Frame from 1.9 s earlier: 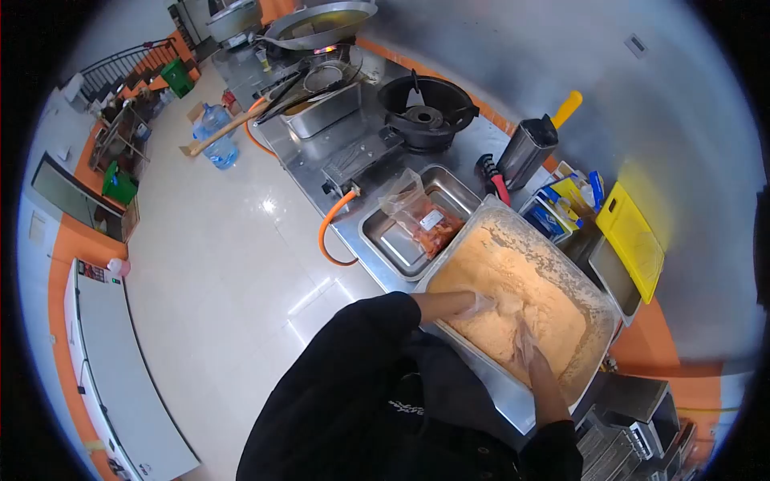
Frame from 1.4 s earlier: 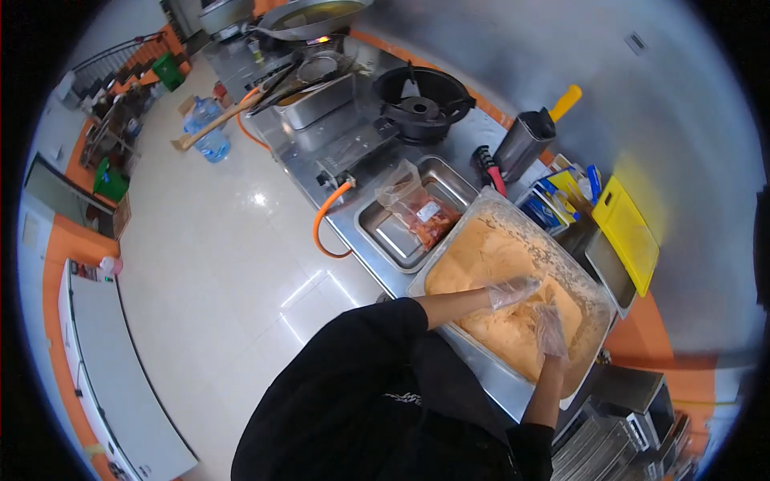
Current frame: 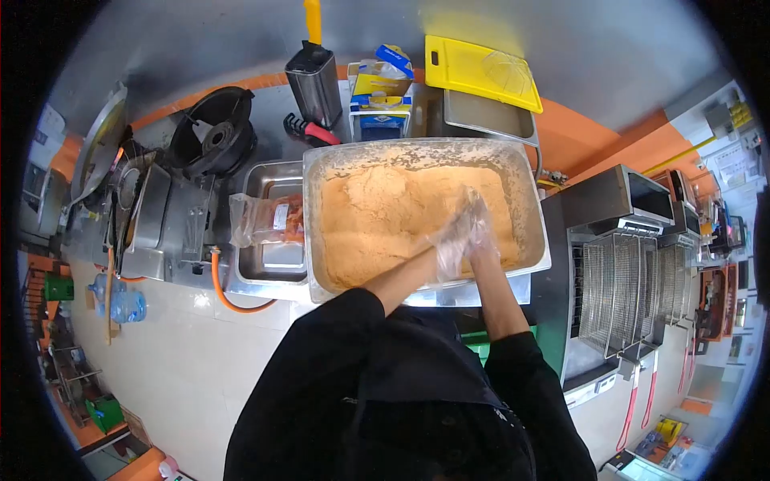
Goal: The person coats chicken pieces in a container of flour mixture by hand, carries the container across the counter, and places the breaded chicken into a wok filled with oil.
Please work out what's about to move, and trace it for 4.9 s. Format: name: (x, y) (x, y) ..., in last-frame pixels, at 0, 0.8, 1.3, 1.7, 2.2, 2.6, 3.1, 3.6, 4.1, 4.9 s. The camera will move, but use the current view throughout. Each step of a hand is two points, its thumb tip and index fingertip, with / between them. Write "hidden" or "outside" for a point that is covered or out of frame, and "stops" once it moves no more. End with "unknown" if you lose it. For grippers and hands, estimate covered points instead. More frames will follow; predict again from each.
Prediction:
large metal container of flour mixture: (423, 218) (423, 218) (423, 218) (423, 218) (423, 218) (421, 222) (415, 214) (411, 221) (334, 320) (181, 406)
left hand: (466, 202)/(484, 215) (467, 232)/(468, 235) (435, 220)/(440, 214) (428, 218)/(432, 214) (373, 220)/(369, 217) (331, 223)/(327, 225) (309, 221)/(300, 229) (315, 225)/(311, 228) (223, 343)/(225, 336) (153, 435)/(156, 441)
right hand: (476, 202)/(460, 196) (472, 202)/(477, 202) (449, 214)/(457, 217) (458, 222)/(462, 222) (491, 215)/(491, 212) (527, 213)/(531, 207) (543, 201)/(536, 210) (524, 226)/(529, 228) (497, 365)/(496, 350) (191, 369)/(193, 372)

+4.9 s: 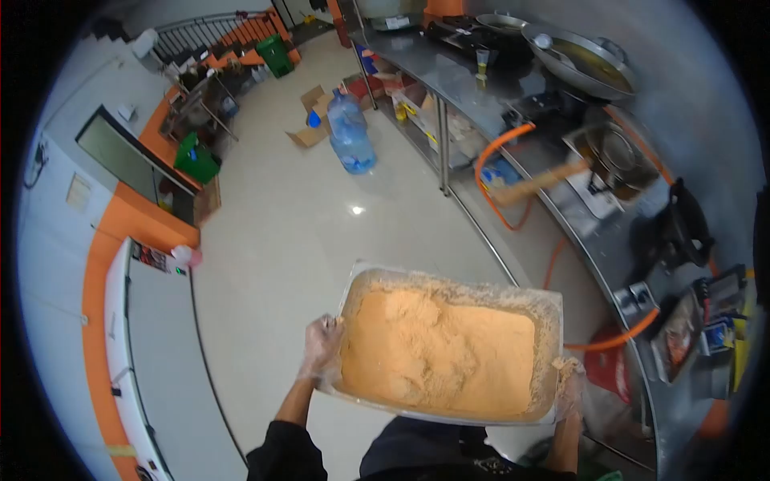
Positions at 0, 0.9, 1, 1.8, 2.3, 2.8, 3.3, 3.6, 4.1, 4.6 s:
large metal container of flour mixture: (443, 348) (399, 96) (413, 90) (441, 90) (443, 86) (447, 98) stops
breaded chicken piece: hidden hidden hidden hidden hidden (452, 78) (473, 76) (471, 81) (474, 82) (476, 91)
left hand: (341, 321)/(333, 330) (341, 64)/(335, 63) (358, 58)/(354, 58) (405, 50)/(398, 49) (406, 46)/(399, 47) (423, 60)/(423, 61) (431, 63)/(432, 65) (433, 79)/(439, 82) (433, 82)/(442, 83) (439, 67)/(446, 65)
right hand: (564, 358)/(561, 361) (466, 102)/(461, 104) (478, 99)/(474, 102) (489, 94)/(484, 96) (491, 79)/(493, 82) (453, 80)/(457, 80) (476, 74)/(478, 76) (480, 79)/(484, 79) (478, 81)/(482, 84) (479, 89)/(485, 92)

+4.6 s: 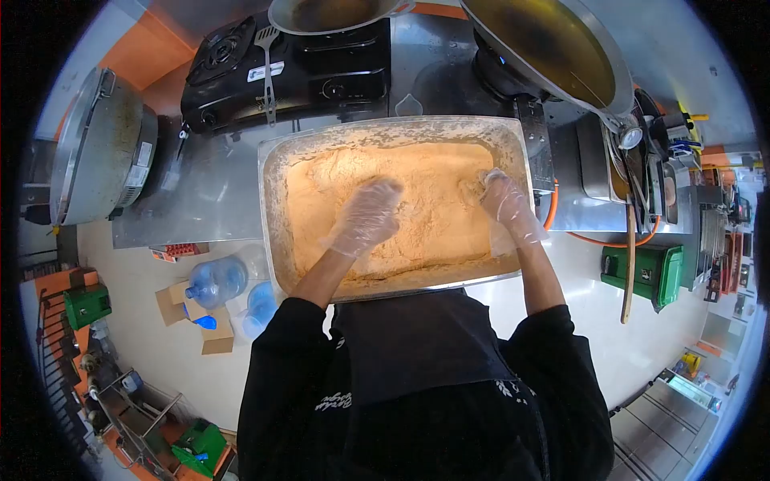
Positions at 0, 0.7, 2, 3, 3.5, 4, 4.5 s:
breaded chicken piece: (474, 189) (485, 196) (440, 198) (464, 191) (485, 180) (537, 138) (557, 32)
left hand: (397, 209)/(400, 192) (393, 183)/(395, 176) (380, 187)/(384, 178) (371, 199)/(372, 191) (359, 200)/(360, 191) (342, 206)/(343, 199) (336, 209)/(338, 202)
right hand: (483, 187)/(487, 180) (487, 191)/(495, 191) (450, 203)/(449, 189) (478, 199)/(478, 194) (502, 185)/(503, 178) (570, 138)/(568, 123) (577, 16)/(577, 17)

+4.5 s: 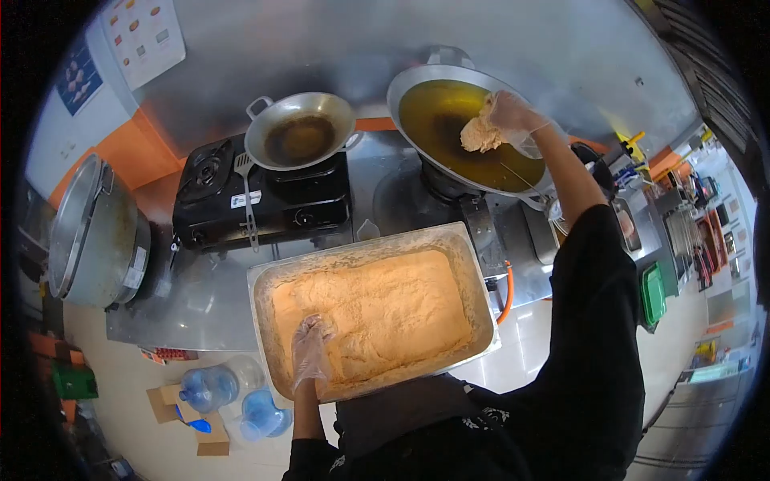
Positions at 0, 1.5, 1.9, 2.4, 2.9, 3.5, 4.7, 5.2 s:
breaded chicken piece: hidden (338, 296) (393, 290) (417, 279) (414, 290) (441, 296) (371, 286) (407, 288)
left hand: (318, 325)/(319, 318) (324, 300)/(314, 289) (334, 317)/(320, 294) (313, 317)/(301, 299) (316, 321)/(303, 313) (319, 340)/(305, 335) (366, 296)/(361, 290) (353, 300)/(358, 289)
right hand: (493, 115)/(494, 115) (347, 303)/(356, 287) (404, 290)/(405, 282) (423, 279)/(428, 272) (424, 286)/(426, 282) (451, 295)/(449, 287) (384, 286)/(385, 281) (422, 287)/(412, 273)

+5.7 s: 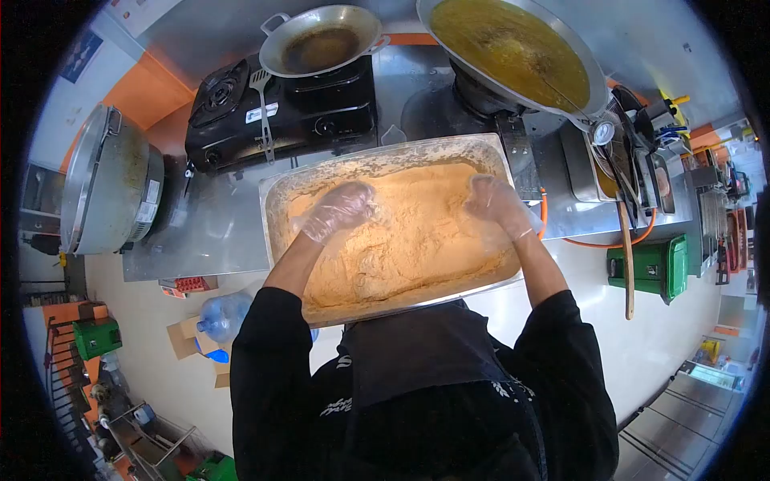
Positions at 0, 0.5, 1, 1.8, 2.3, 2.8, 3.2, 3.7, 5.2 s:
breaded chicken piece: (464, 204) (412, 197) (418, 197) (406, 209) (427, 200) (487, 145) (544, 41) (546, 52) hidden
left hand: (369, 209)/(366, 201) (409, 192)/(397, 200) (416, 189)/(406, 195) (364, 218)/(368, 229) (331, 235)/(339, 244) (326, 241)/(335, 248) (316, 239)/(326, 246) (311, 239)/(319, 248) (370, 263)/(362, 253)
right hand: (470, 198)/(479, 188) (425, 194)/(431, 192) (430, 193)/(433, 190) (426, 211)/(417, 202) (440, 204)/(433, 190) (504, 142)/(492, 123) (559, 27)/(558, 23) (544, 41)/(543, 37) (384, 212)/(385, 194)

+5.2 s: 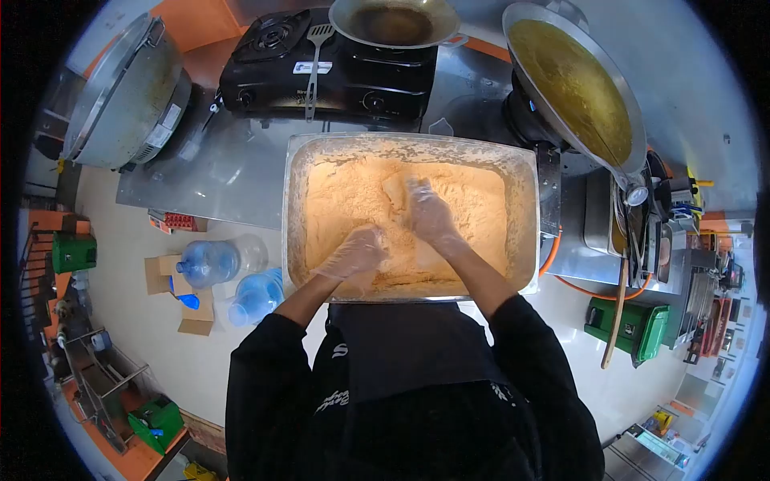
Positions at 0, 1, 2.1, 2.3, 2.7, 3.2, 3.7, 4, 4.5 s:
breaded chicken piece: (399, 192) (457, 196) (463, 198) (464, 198) (482, 200) (481, 212) stops
left hand: (385, 251)/(379, 239) (361, 223)/(354, 211) (339, 221)/(338, 219) (342, 223)/(341, 221) (353, 228)/(357, 217) (355, 219)/(353, 213) (340, 263)/(336, 256) (342, 267)/(336, 264) (348, 258)/(341, 258)
right hand: (411, 204)/(416, 187) (466, 193)/(466, 188) (475, 192)/(481, 191) (476, 193)/(479, 190) (486, 200)/(493, 195) (498, 213)/(498, 207) (495, 218)/(498, 212) (495, 219)/(498, 214) (499, 221)/(503, 219)

